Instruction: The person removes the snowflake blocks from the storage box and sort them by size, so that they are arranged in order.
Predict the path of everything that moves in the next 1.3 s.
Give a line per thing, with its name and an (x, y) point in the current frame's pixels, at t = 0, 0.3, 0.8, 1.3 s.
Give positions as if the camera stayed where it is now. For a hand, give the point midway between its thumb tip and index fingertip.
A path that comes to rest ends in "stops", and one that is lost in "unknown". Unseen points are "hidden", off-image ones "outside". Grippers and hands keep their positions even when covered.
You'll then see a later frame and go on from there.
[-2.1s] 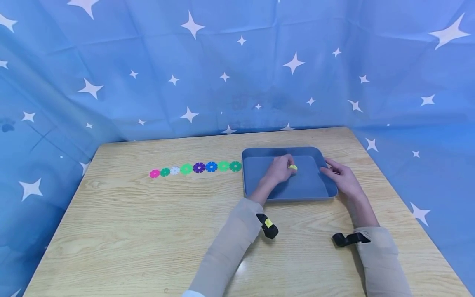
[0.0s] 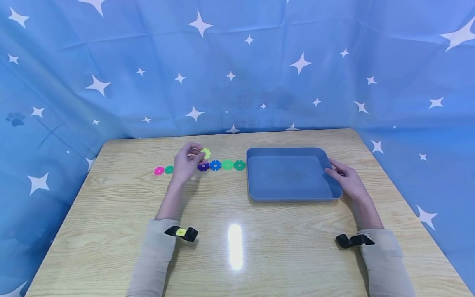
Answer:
small yellow snowflake block: (206, 153) (187, 157) (158, 164) (146, 171)
left hand: (209, 151) (190, 154) (161, 163) (147, 170)

